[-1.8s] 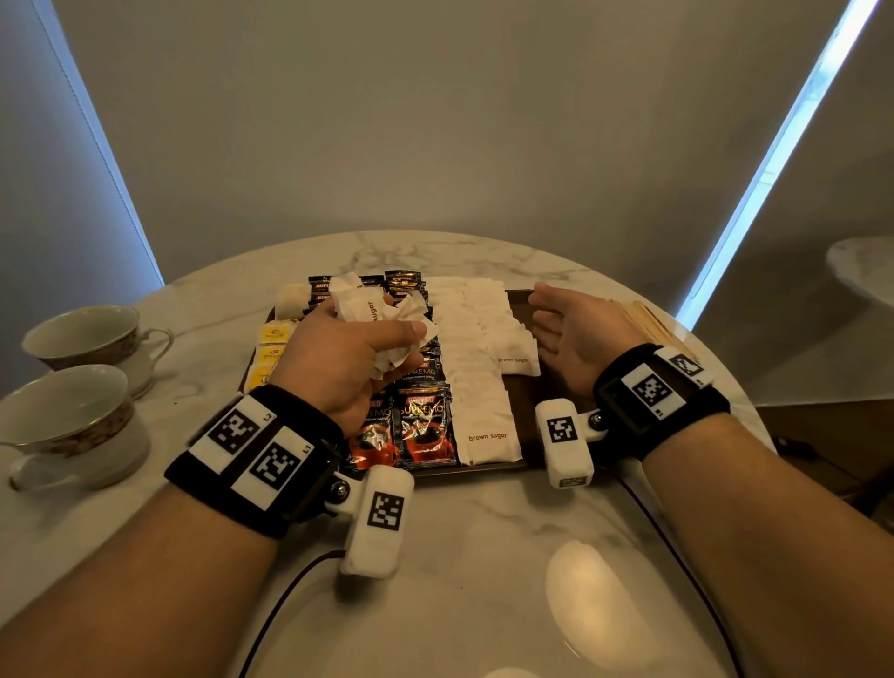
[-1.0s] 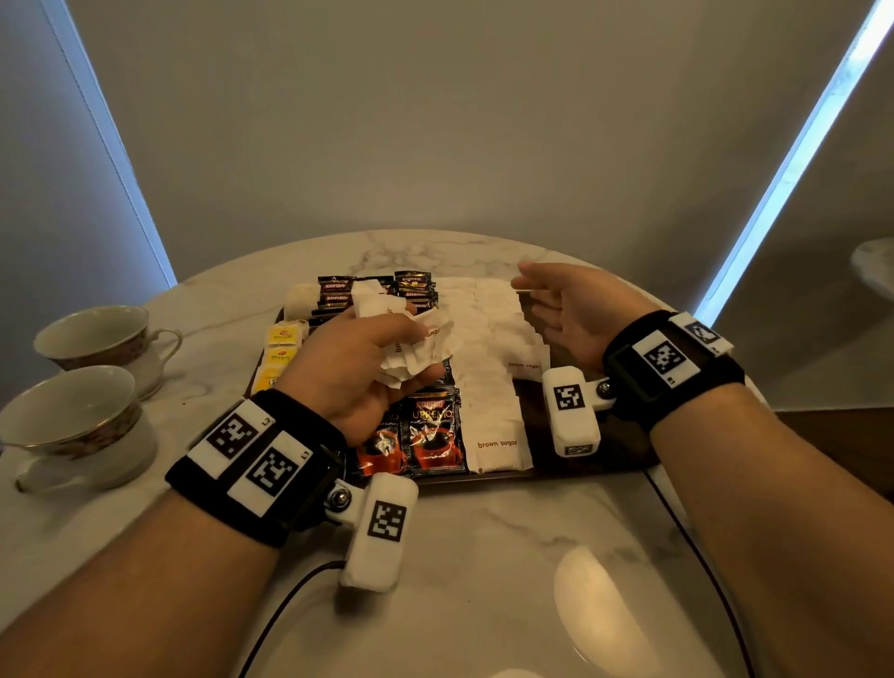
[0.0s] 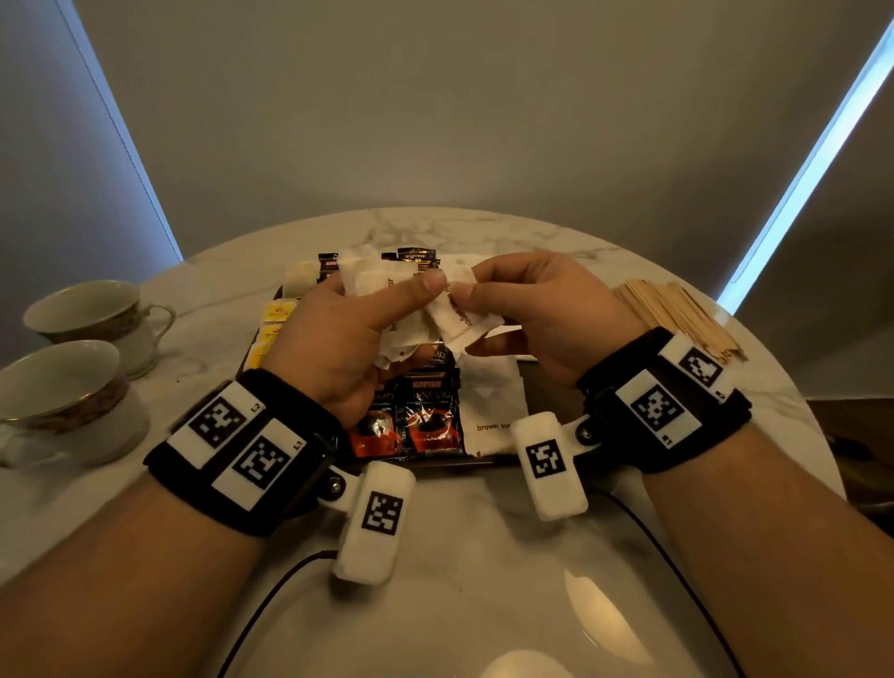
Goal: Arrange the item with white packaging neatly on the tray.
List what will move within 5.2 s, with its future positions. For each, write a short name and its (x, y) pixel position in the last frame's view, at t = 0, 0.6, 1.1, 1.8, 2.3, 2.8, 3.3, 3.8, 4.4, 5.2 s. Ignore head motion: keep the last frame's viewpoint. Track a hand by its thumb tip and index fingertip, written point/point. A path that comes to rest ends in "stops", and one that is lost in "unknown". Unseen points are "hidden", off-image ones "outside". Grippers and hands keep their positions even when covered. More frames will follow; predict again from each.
bunch of white sugar packets: (394, 308) (398, 311) (385, 297) (390, 302) (402, 321) (401, 310) (402, 307) (388, 299) (396, 310) (411, 335)
white sugar packet: (458, 319) (462, 325) (490, 310) (538, 352) (533, 352) hidden hidden hidden hidden hidden
white sugar packet: hidden hidden hidden hidden hidden (451, 307) (472, 328) (456, 303) (555, 366) (541, 367)
left hand: (439, 274)/(427, 268) (442, 294)/(432, 275) (417, 280)/(397, 266) (414, 280)/(390, 267) (421, 309)/(416, 296) (423, 321)/(428, 286) (453, 307)/(441, 294) (437, 303)/(418, 282) (437, 291)/(425, 286) (433, 332)/(451, 315)
right hand: (457, 291)/(452, 294) (443, 289)/(450, 303) (508, 302)/(509, 296) (570, 358)/(563, 347) (533, 321)/(528, 328) (468, 289)/(470, 288) (452, 292)/(442, 287) (480, 292)/(474, 295) (576, 356)/(569, 345) (540, 331)/(535, 332)

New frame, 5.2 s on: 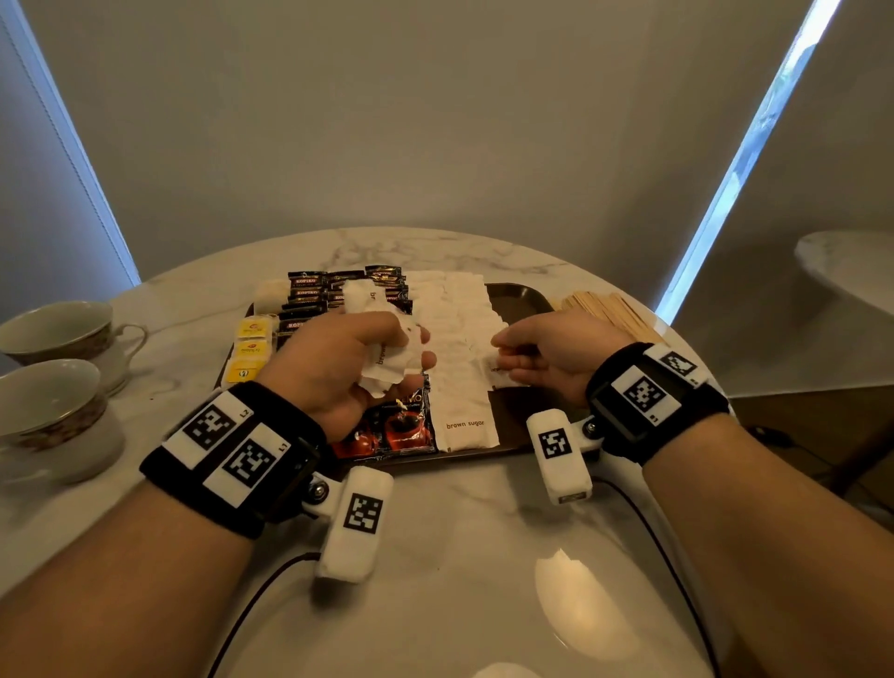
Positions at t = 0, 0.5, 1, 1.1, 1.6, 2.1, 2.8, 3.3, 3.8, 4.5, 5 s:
bunch of white sugar packets: (386, 344) (410, 379) (380, 348) (380, 342) (372, 325) (360, 312) (373, 328) (367, 327) (370, 328) (361, 327) (376, 340)
white sugar packet: hidden (403, 320) (438, 309) (431, 328) (425, 287) (418, 298) (500, 347) (510, 378) stops
left hand: (405, 341)/(420, 326) (425, 372)/(444, 336) (407, 293)/(417, 305) (425, 298)/(423, 307) (406, 301)/(402, 295) (394, 286)/(388, 286) (398, 288)/(395, 297) (393, 284)/(390, 292) (392, 283)/(391, 293) (386, 281)/(382, 287) (392, 324)/(393, 308)
right hand: (500, 338)/(496, 339) (398, 310)/(403, 310) (436, 279)/(431, 279) (420, 294)/(413, 293) (429, 294)/(428, 289) (431, 308)/(431, 312) (520, 347)/(517, 340) (531, 378)/(531, 369) (508, 353)/(504, 358) (526, 301)/(516, 313) (510, 271)/(503, 291)

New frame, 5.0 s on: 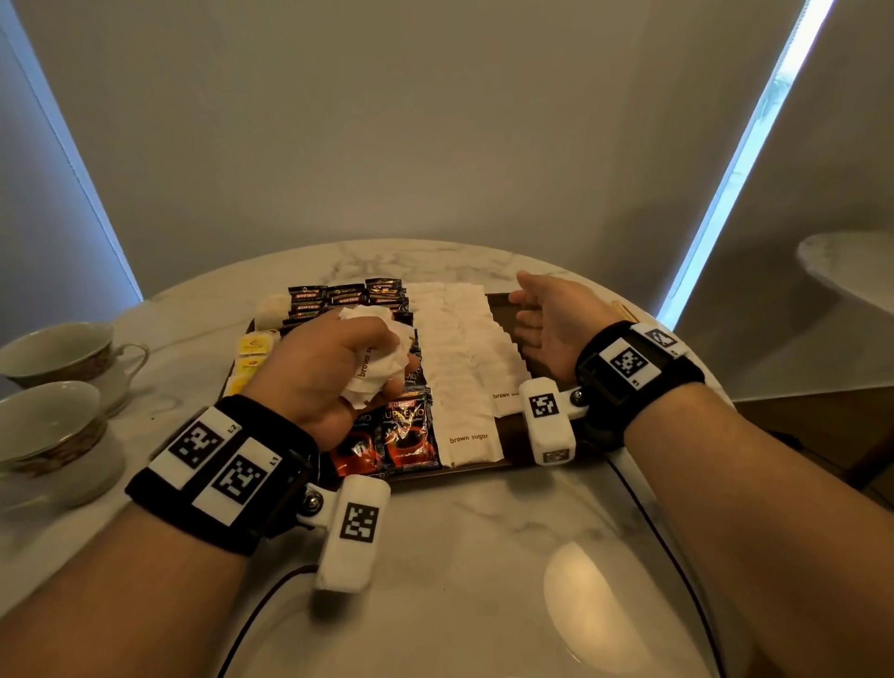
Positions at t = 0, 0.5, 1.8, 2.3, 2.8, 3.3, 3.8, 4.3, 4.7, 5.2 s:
bunch of white sugar packets: (377, 355) (405, 355) (372, 337) (380, 348) (375, 350) (407, 366) (378, 361) (371, 357) (375, 355) (381, 352)
white sugar packet: hidden hidden (429, 335) (511, 394) (515, 405) stops
white sugar packet: hidden hidden hidden hidden hidden hidden (433, 311) (430, 334) (436, 321) (439, 333)
left hand: (393, 338)/(394, 322) (428, 359)/(432, 325) (419, 347)/(401, 324) (407, 313)/(409, 326) (402, 311)/(402, 320) (439, 380)/(437, 354) (406, 322)/(403, 330) (412, 326)/(399, 330) (414, 303)/(414, 318) (414, 316)/(406, 319)
right hand: (511, 282)/(504, 302) (445, 287)/(442, 299) (444, 313)/(438, 314) (524, 377)/(519, 374) (531, 390)/(527, 378) (472, 337)/(472, 347) (435, 294)/(436, 292) (418, 314)/(413, 328) (431, 297)/(433, 313) (467, 323)/(460, 317)

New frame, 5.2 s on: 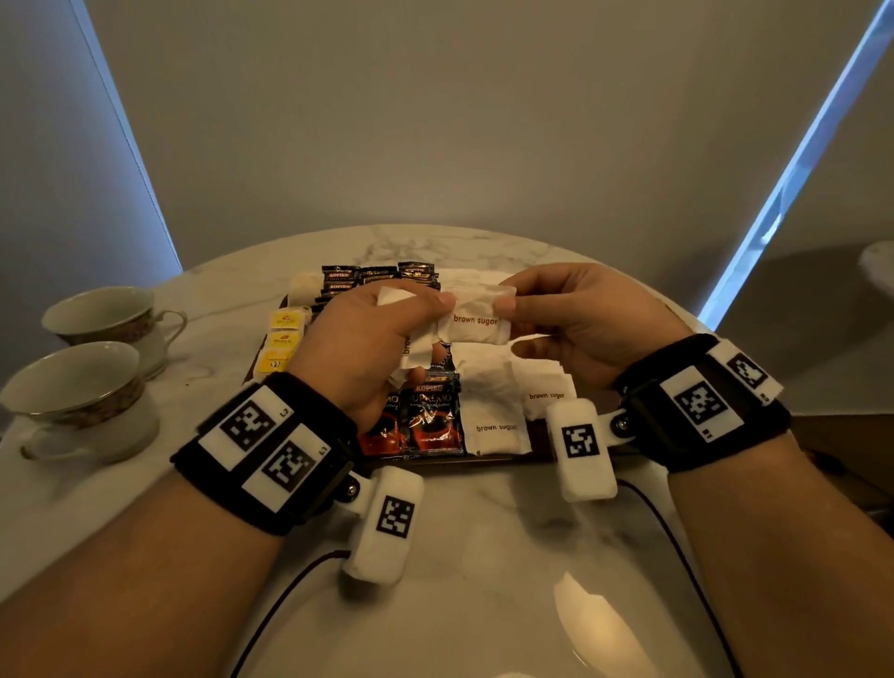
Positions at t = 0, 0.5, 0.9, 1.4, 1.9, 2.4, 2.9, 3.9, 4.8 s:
bunch of white sugar packets: (413, 333) (411, 337) (406, 336) (410, 345) (406, 347) (400, 348) (428, 371) (410, 357) (392, 346)
white sugar packet: (475, 316) (557, 401) (555, 412) stops
left hand: (449, 297)/(441, 300) (441, 290)/(435, 297) (437, 288)/(434, 296) (442, 295)/(440, 306) (439, 300)/(436, 308) (415, 323)/(428, 307) (423, 378)/(464, 324) (468, 315)/(466, 317) (439, 296)/(439, 306)
right hand: (504, 308)/(497, 302) (584, 391)/(573, 382) (582, 383)/(574, 376) (585, 323)/(571, 322) (582, 315)/(554, 322) (563, 280)/(550, 295) (438, 334)/(441, 338) (471, 292)/(477, 296) (454, 328)/(448, 310)

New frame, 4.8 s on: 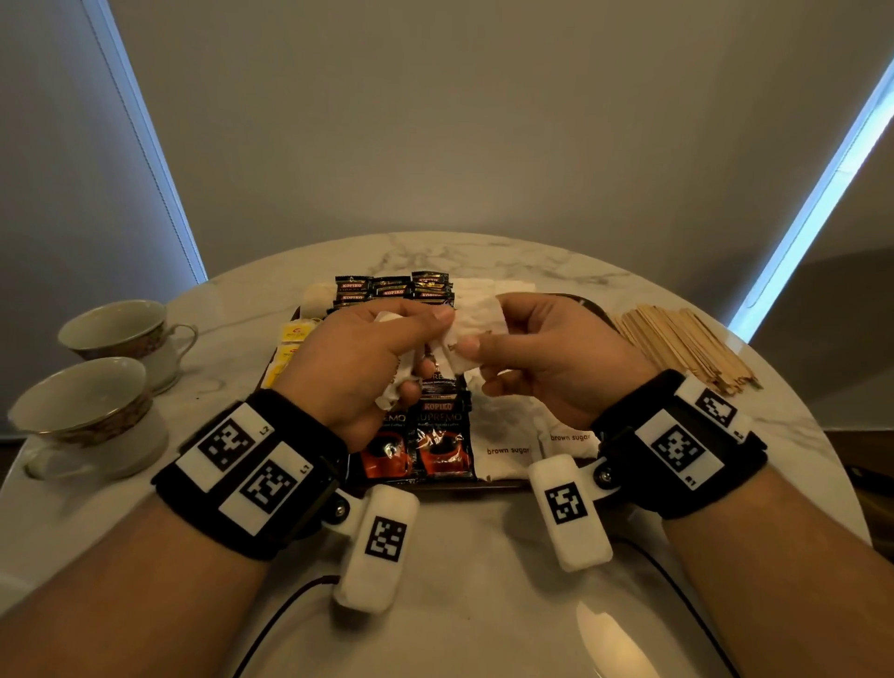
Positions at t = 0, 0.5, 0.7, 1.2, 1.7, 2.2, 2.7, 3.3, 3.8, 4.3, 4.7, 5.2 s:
bunch of white sugar packets: (397, 363) (402, 363) (401, 373) (400, 363) (417, 378) (409, 379) (406, 375) (405, 375) (407, 380) (412, 382) (397, 375) (405, 366)
white sugar packet: (475, 330) (488, 315) (485, 314) (466, 345) (564, 414) (573, 436) (580, 450) (568, 445) stops
white sugar packet: hidden hidden hidden hidden hidden hidden hidden hidden hidden hidden (452, 317) (468, 340)
left hand: (447, 311)/(446, 321) (462, 361)/(452, 350) (455, 353)/(439, 348) (454, 324)/(439, 325) (457, 318)/(465, 342) (452, 317)/(456, 339) (447, 315)/(454, 333) (447, 313)/(452, 331) (434, 350)/(448, 342) (448, 322)/(470, 343) (440, 314)/(438, 325) (458, 336)/(455, 335)
right hand: (462, 345)/(456, 325) (464, 341)/(457, 323) (475, 331)/(470, 316) (481, 329)/(475, 335) (588, 402)/(576, 395) (602, 421)/(586, 414) (602, 432)/(588, 427) (594, 384)/(577, 369) (554, 396)/(546, 409) (425, 366)/(433, 354) (468, 320)/(476, 315) (475, 315)/(475, 321)

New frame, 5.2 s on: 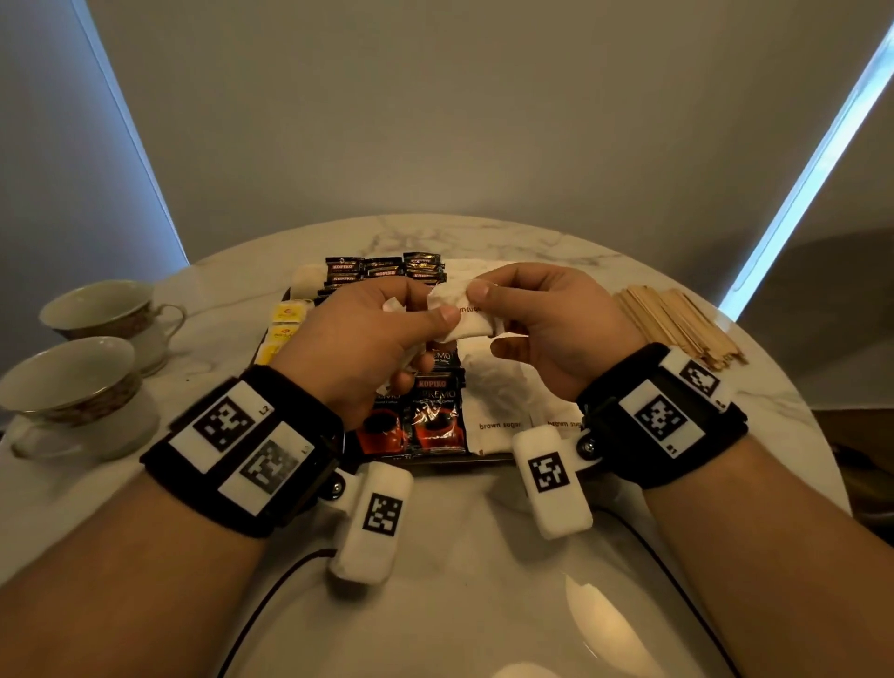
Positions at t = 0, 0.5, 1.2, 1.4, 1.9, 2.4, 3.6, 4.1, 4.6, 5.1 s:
bunch of white sugar packets: (400, 343) (391, 337) (384, 345) (389, 336) (408, 348) (414, 346) (389, 369) (385, 363) (378, 359) (394, 353)
white sugar packet: (464, 313) (472, 323) (496, 375) stops
white sugar packet: hidden hidden hidden hidden hidden hidden (467, 312) (469, 290) (456, 296) (511, 328)
left hand: (453, 311)/(449, 311) (450, 291)/(445, 304) (428, 281)/(429, 295) (423, 286)/(427, 293) (400, 354)/(415, 291) (404, 361)/(440, 286) (446, 275)/(446, 291) (450, 324)/(447, 302) (424, 281)/(424, 286) (436, 293)/(442, 297)
right hand: (469, 291)/(470, 296) (482, 305)/(476, 300) (519, 371)/(512, 364) (524, 330)/(525, 328) (455, 297)/(450, 298) (455, 335)/(459, 330) (450, 342)/(444, 316) (480, 283)/(469, 281) (506, 268)/(488, 278) (534, 326)/(529, 315)

